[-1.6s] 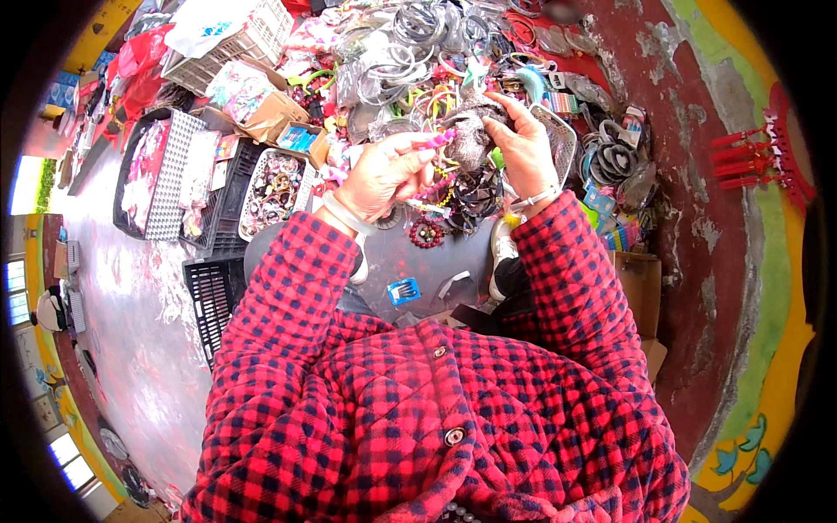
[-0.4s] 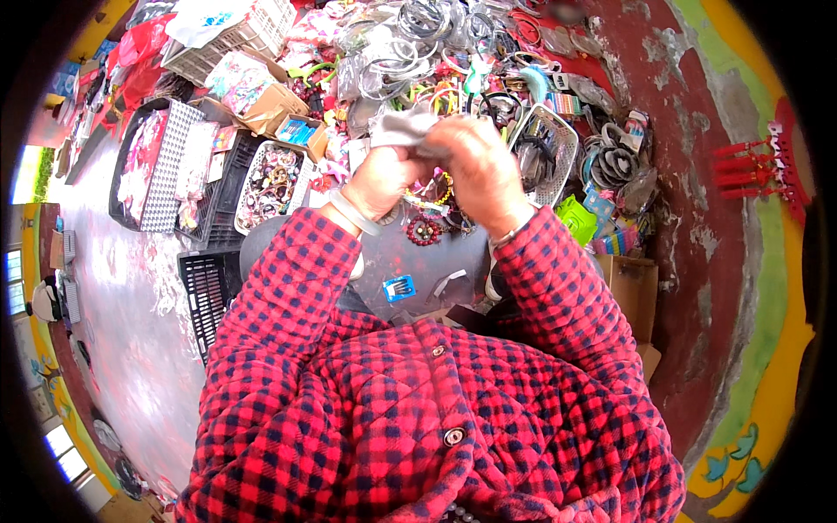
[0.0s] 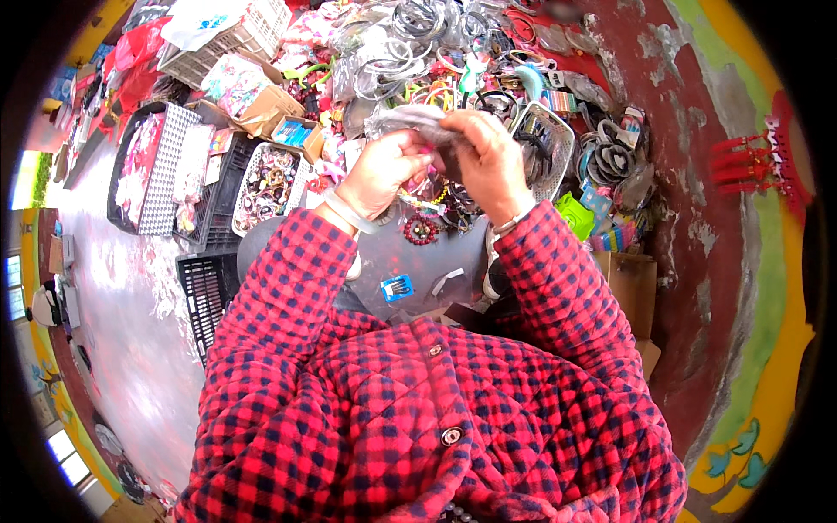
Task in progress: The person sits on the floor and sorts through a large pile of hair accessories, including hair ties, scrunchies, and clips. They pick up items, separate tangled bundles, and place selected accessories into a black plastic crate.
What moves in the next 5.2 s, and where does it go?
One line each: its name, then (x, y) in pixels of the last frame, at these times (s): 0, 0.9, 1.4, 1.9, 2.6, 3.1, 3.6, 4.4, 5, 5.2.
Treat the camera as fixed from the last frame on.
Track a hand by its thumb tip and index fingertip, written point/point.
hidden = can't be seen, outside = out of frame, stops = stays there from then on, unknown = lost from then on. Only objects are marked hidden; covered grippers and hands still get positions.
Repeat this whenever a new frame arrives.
pink wavy headband: (429, 160) (430, 152) (436, 144) (436, 138) (430, 155) (443, 146) (446, 146) (451, 146) (436, 116) (443, 122)
grey cleaning cloth: (432, 128) (459, 125) (453, 131) (457, 127) (433, 124) (458, 123) (436, 130) (458, 117) (504, 123) (507, 123)
left hand: (428, 158)/(438, 142) (429, 156)/(434, 133) (431, 154)/(442, 148) (424, 150)/(435, 141) (435, 165)/(447, 136) (435, 165)/(451, 152) (435, 165)/(449, 158) (434, 166)/(450, 150) (422, 149)/(438, 125) (425, 150)/(441, 139)
right hand: (462, 139)/(451, 124) (479, 127)/(474, 109) (469, 137)/(461, 119) (476, 134)/(469, 117) (459, 145)/(449, 127) (474, 134)/(468, 115) (461, 153)/(446, 137) (476, 137)/(469, 118) (525, 111)/(526, 94) (532, 106)/(522, 88)

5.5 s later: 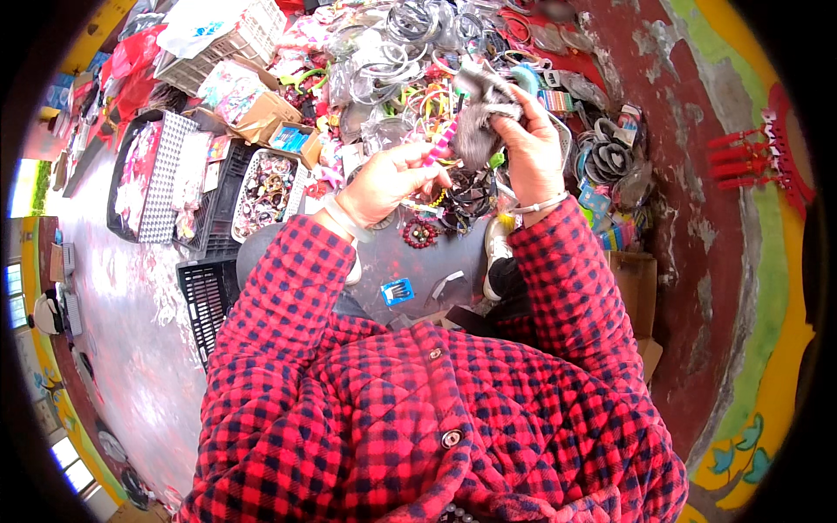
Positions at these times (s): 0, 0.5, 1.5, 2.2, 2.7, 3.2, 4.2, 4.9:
grey cleaning cloth: (479, 118) (418, 135) (414, 146) (468, 128) (454, 131) (423, 133) (461, 137) (427, 140)
left hand: (435, 168)/(449, 158) (430, 177)/(441, 175) (434, 182)/(445, 178) (434, 173)/(448, 165) (429, 168)/(441, 166) (428, 172)/(436, 174) (431, 171)/(447, 165) (425, 167)/(434, 165)
right hand: (493, 119)/(499, 89) (458, 156)/(443, 135) (447, 164)/(431, 147) (481, 125)/(475, 102) (460, 149)/(450, 133) (445, 162)/(432, 150) (476, 140)/(467, 116) (447, 164)/(436, 148)

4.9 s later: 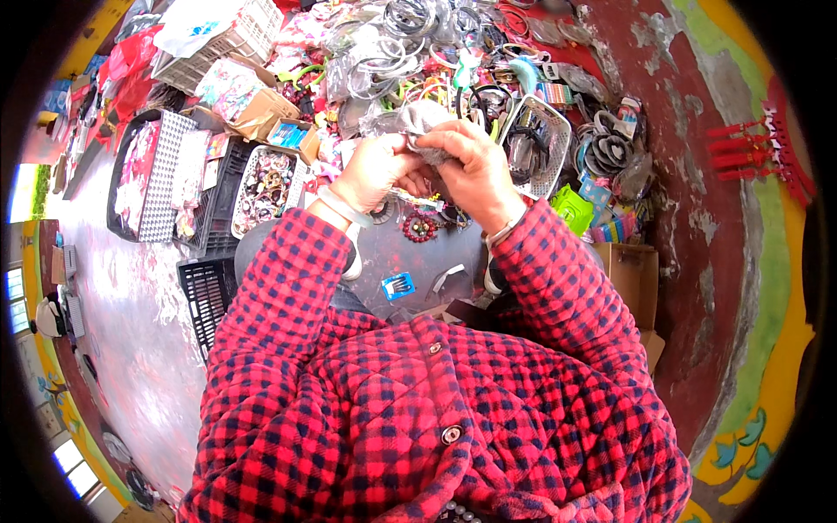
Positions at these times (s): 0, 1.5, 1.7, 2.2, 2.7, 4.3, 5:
pink wavy headband: hidden (452, 140) (432, 124) (420, 113) (433, 102) (430, 106) (411, 128)
grey cleaning cloth: (424, 131) (488, 124) (510, 106) (485, 126) (433, 168) (478, 171) (464, 140)
left hand: (422, 158)/(431, 157) (418, 181)/(444, 154) (402, 168)/(426, 138) (398, 135)/(412, 131) (417, 149)/(431, 147) (418, 177)/(432, 157) (389, 125)/(395, 120)
right hand: (444, 155)/(432, 139) (497, 109)/(493, 91) (536, 97)/(532, 86) (505, 115)/(491, 104) (435, 147)/(427, 127) (469, 130)/(463, 125) (433, 173)/(432, 159)

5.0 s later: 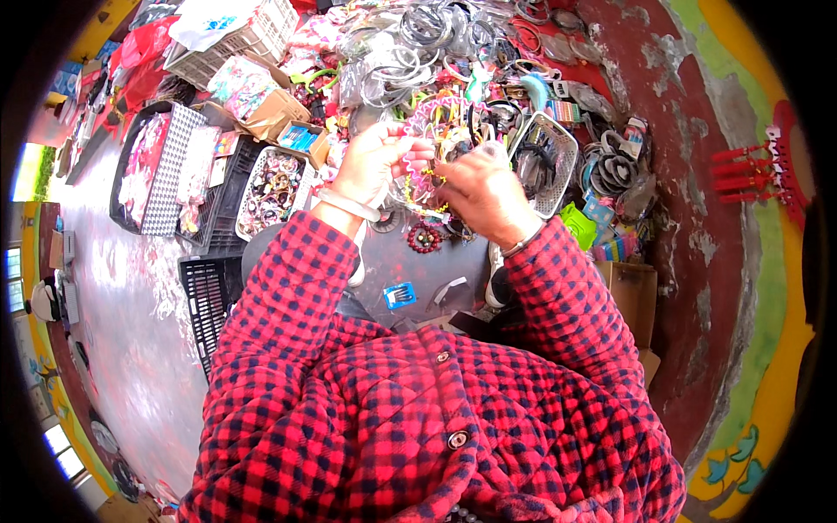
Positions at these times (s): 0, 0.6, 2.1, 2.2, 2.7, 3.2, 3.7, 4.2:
pink wavy headband: (429, 141) (412, 104) (435, 153) (438, 158) (426, 143) (432, 145) (470, 236) (386, 92)
grey cleaning cloth: (481, 157) (530, 142) (478, 151) (493, 149) (448, 170) (462, 158) (535, 128) (517, 130)
left hand: (408, 137)/(413, 132) (381, 119)/(381, 110) (448, 201)/(458, 215) (448, 208)/(458, 221) (437, 187)/(442, 199) (448, 195)/(457, 206) (439, 212)/(449, 214) (385, 123)/(384, 119)
right hand: (449, 188)/(448, 174) (582, 127)/(554, 107) (481, 133)/(485, 119) (491, 126)/(496, 115) (438, 168)/(437, 156) (467, 140)/(468, 127) (576, 111)/(562, 98) (557, 115)/(540, 100)

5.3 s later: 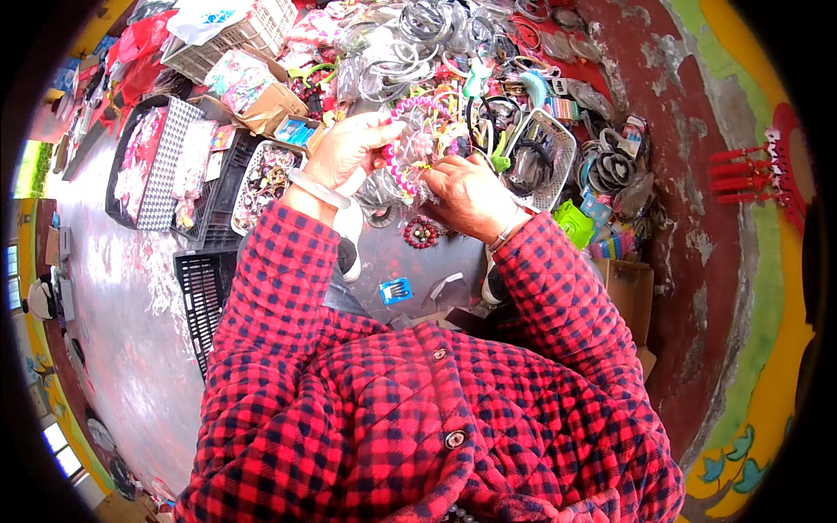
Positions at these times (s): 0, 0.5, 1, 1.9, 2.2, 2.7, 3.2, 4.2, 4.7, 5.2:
pink wavy headband: (413, 136) (447, 117) (438, 134) (386, 127) (421, 171) (402, 193) (418, 150) (421, 149) (364, 98) (405, 84)
grey cleaning cloth: (438, 203) (424, 193) (424, 203) (500, 123) (437, 188) (432, 199) (442, 191) (444, 178) (495, 158) (437, 136)
left hand: (396, 125)/(400, 128) (418, 137)/(421, 144) (399, 118)/(419, 118) (348, 107)/(371, 115) (429, 176)/(426, 184) (424, 163)/(423, 179) (373, 135)/(387, 157) (392, 127)/(385, 156) (294, 86)/(309, 121) (356, 99)/(378, 140)
right hand: (425, 205)/(437, 188) (423, 189)/(441, 176) (419, 195)/(435, 180) (519, 119)/(510, 100) (455, 180)/(440, 140) (443, 187)/(446, 168) (465, 181)/(452, 155) (466, 170)/(464, 145) (496, 146)/(501, 137) (438, 148)/(443, 117)

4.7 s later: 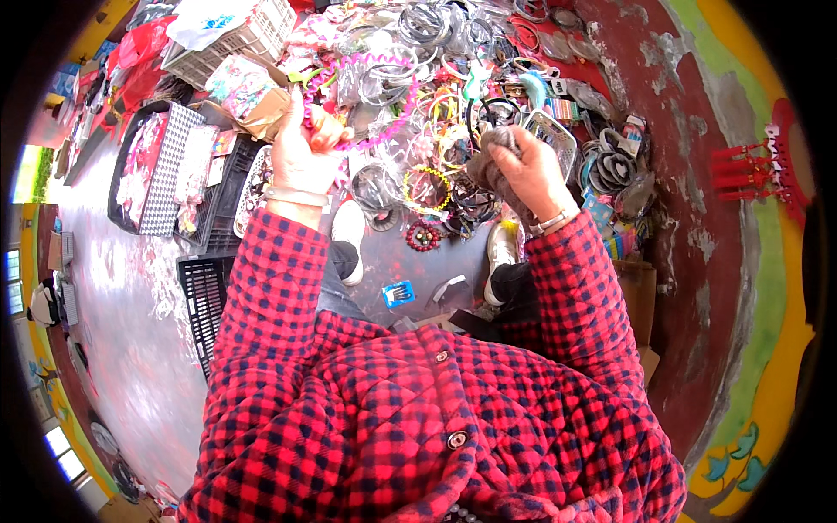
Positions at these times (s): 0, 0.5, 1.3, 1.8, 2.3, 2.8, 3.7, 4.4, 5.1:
pink wavy headband: (362, 102) (403, 88) (409, 90) (369, 78) (452, 116) (520, 145) (473, 151) (468, 149) (483, 163)
grey cleaning cloth: (494, 160) (436, 139) (411, 147) (458, 175) (465, 142) (469, 155) (438, 185) (460, 183) (450, 187)
left hand: (293, 91)/(308, 126) (354, 103)/(378, 144) (352, 99)/(373, 142) (306, 97)/(336, 140) (445, 178)/(436, 178) (431, 162)/(448, 125) (427, 134)/(429, 129) (425, 137)/(429, 130) (438, 155)/(441, 144)
right hand: (495, 148)/(500, 138) (437, 150)/(441, 120) (418, 188)/(398, 165) (491, 145)/(475, 119) (458, 149)/(446, 119) (479, 143)/(473, 119) (439, 179)/(420, 143) (464, 151)/(453, 135) (454, 175)/(436, 157)

